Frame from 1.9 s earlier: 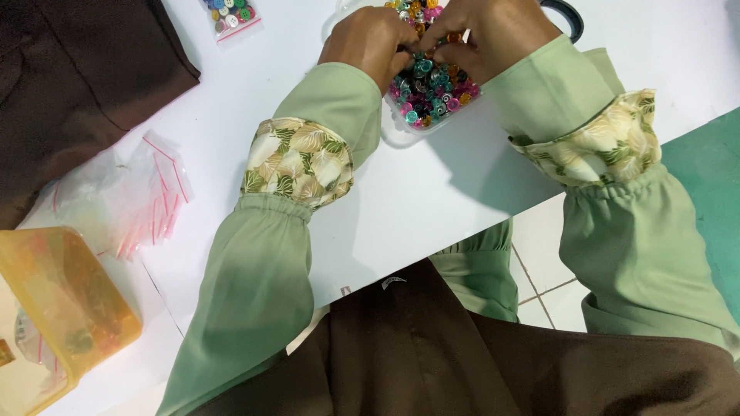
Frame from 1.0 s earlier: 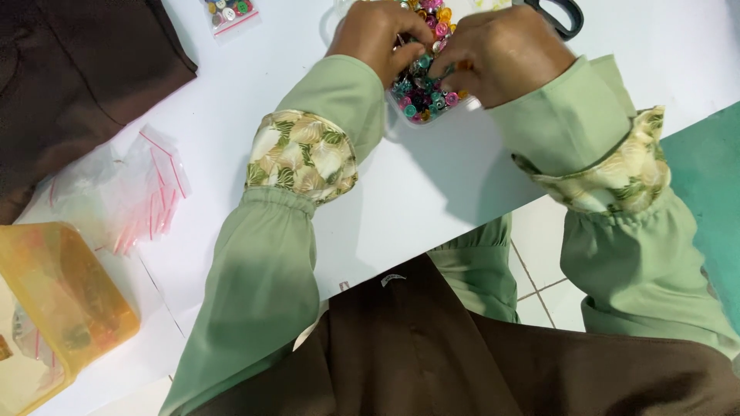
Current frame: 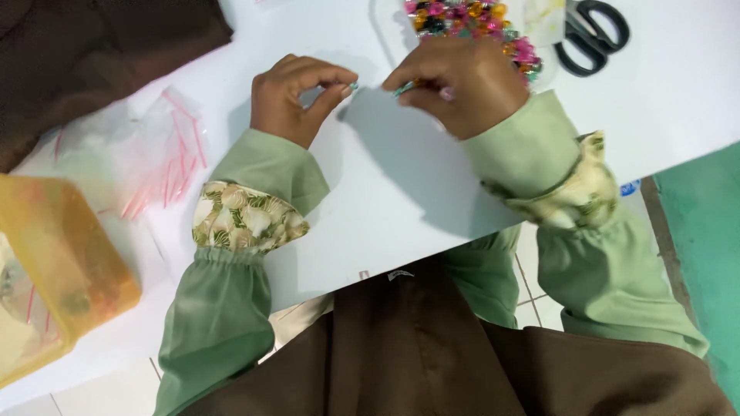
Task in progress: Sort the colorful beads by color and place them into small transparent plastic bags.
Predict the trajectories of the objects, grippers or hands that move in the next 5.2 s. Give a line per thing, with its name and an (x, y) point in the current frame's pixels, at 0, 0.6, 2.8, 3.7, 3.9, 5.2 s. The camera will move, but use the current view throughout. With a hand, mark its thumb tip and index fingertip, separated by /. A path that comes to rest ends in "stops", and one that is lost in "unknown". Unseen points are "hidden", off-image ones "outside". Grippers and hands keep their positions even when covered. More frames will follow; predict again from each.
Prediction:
teal beads: (400, 89) (305, 108) hidden (304, 108) stops
left hand: (349, 85)/(351, 81) (303, 123)/(294, 90) unknown
right hand: (396, 96)/(388, 86) (317, 109)/(299, 103) (492, 60)/(472, 62) (500, 70)/(460, 66) (486, 75)/(469, 67) (322, 90)/(301, 91)

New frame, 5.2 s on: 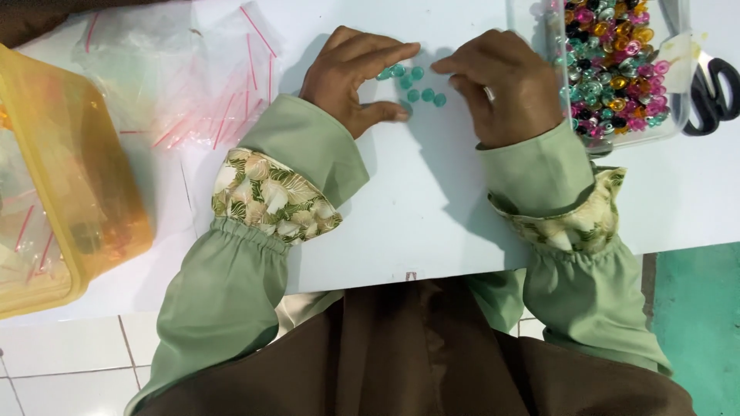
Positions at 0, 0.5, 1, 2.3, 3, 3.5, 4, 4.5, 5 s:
left hand: (407, 115)/(414, 49) (413, 126)/(416, 43) (413, 115)/(413, 47) (559, 67)/(571, 74) (618, 93)/(625, 81) (383, 113)/(402, 103) (390, 103)/(405, 98) (394, 94)/(405, 88) (396, 92)/(404, 92)

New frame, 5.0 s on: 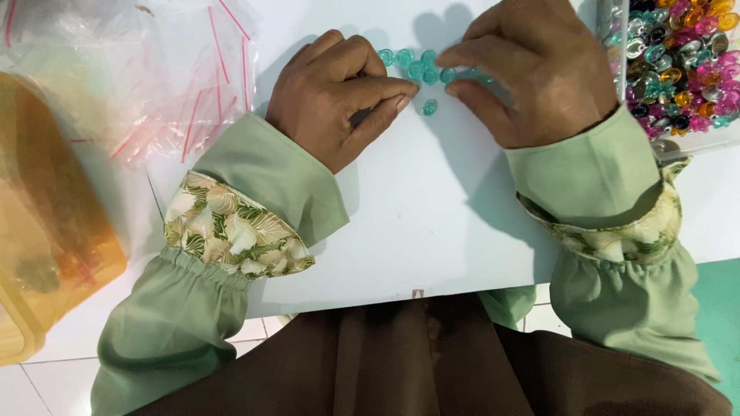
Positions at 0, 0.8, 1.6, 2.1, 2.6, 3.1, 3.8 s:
teal beads: (425, 69) (413, 64) (411, 65) (448, 65) (433, 77) stops
left hand: (404, 91)/(415, 91) (399, 82)/(404, 80) (393, 56)/(408, 40) (390, 52)/(400, 28) (430, 137)/(411, 47) (436, 134)/(418, 43) (421, 107)/(413, 48)
right hand: (445, 75)/(447, 54) (445, 58)/(453, 53) (439, 60)/(442, 46) (480, 75)/(476, 33) (448, 106)/(453, 50) (433, 104)/(442, 59) (461, 76)/(467, 46)

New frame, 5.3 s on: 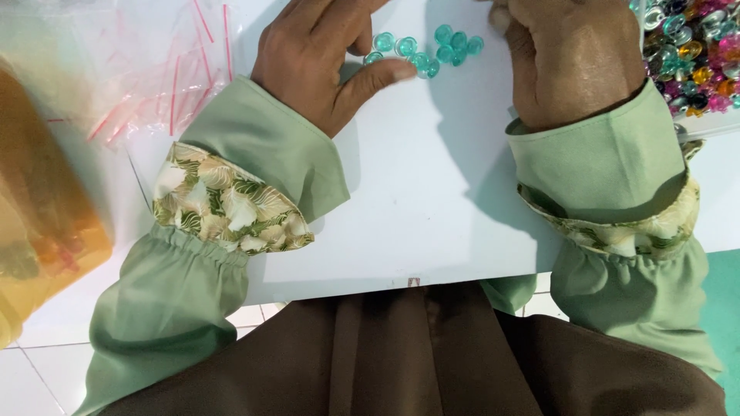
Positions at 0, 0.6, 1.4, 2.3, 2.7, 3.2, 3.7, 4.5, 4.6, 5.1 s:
small clear zip bag with red strip: hidden hidden hidden (129, 91) (67, 134) (158, 212) (357, 44) (374, 74) (369, 79) (347, 85)
left hand: (410, 66)/(391, 4) (394, 70)/outside (218, 122)/(63, 1) (189, 95)/(57, 3) (114, 86)/(82, 21) (122, 208)/(36, 101) (351, 57)/(343, 45) (370, 72)/(352, 71) (370, 66)/(349, 72) (373, 69)/(355, 23)
right hand: (516, 13)/(499, 11) (511, 15)/outside (247, 104)/(191, 52) (106, 68)/(66, 73) (93, 97)/outside (197, 170)/(123, 159) (400, 53)/outside (391, 87)/(391, 81) (382, 103)/(378, 88) (375, 104)/(377, 108)

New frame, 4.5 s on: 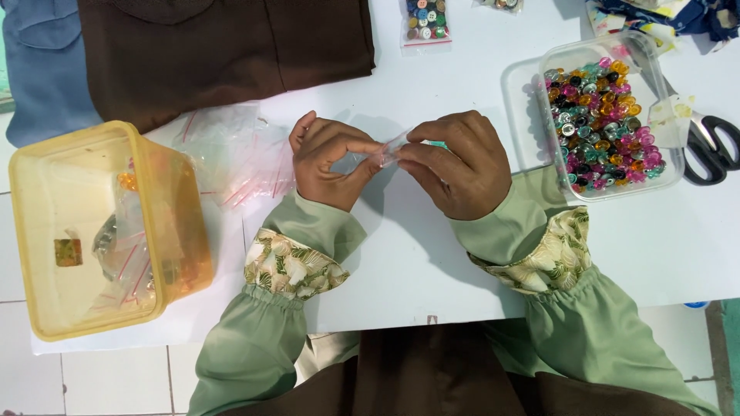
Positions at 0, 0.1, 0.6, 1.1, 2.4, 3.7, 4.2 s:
teal beads: (435, 144) (435, 144) (435, 144) (435, 144) (435, 144) (435, 144) (406, 153)
small clear zip bag with red strip: (391, 150) (388, 152) (379, 155) (370, 168) (367, 160) (380, 139) (397, 151)
left hand: (390, 152)/(381, 151) (390, 149)/(380, 151) (392, 151)/(382, 130) (388, 151)/(397, 136) (394, 147)/(382, 131) (395, 157)/(375, 115) (411, 171)/(396, 127)
right hand: (398, 153)/(397, 150) (393, 158)/(391, 152) (391, 163)/(392, 163) (372, 196)/(376, 172) (380, 172)/(375, 165) (441, 155)/(430, 118) (436, 137)/(423, 133)

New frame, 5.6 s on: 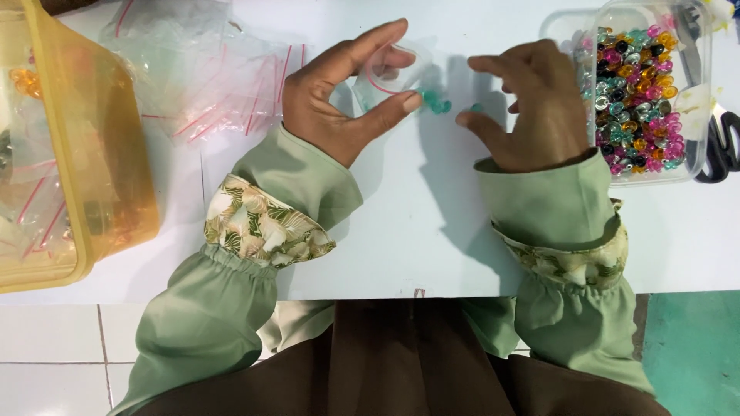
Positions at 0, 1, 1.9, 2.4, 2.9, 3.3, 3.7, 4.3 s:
teal beads: (436, 102) (429, 110) (466, 98) (443, 115) (421, 131) (405, 123) (389, 115) (402, 133)
small clear zip bag with red strip: (391, 74) (409, 93) (427, 115) (426, 115) (404, 86) (382, 62) (413, 100) (411, 103)
left hand: (414, 99)/(399, 28) (429, 117)/(420, 47) (448, 143)/(442, 73) (449, 147)/(443, 77) (427, 115)/(413, 39) (403, 88)/(386, 19) (438, 128)/(428, 54) (425, 116)/(428, 58)
right hand: (462, 113)/(474, 63) (443, 103)/(429, 98) (466, 91)/(479, 86) (452, 110)/(453, 108) (475, 88)/(468, 80) (411, 135)/(400, 133) (469, 84)/(469, 82) (466, 101)/(466, 61)

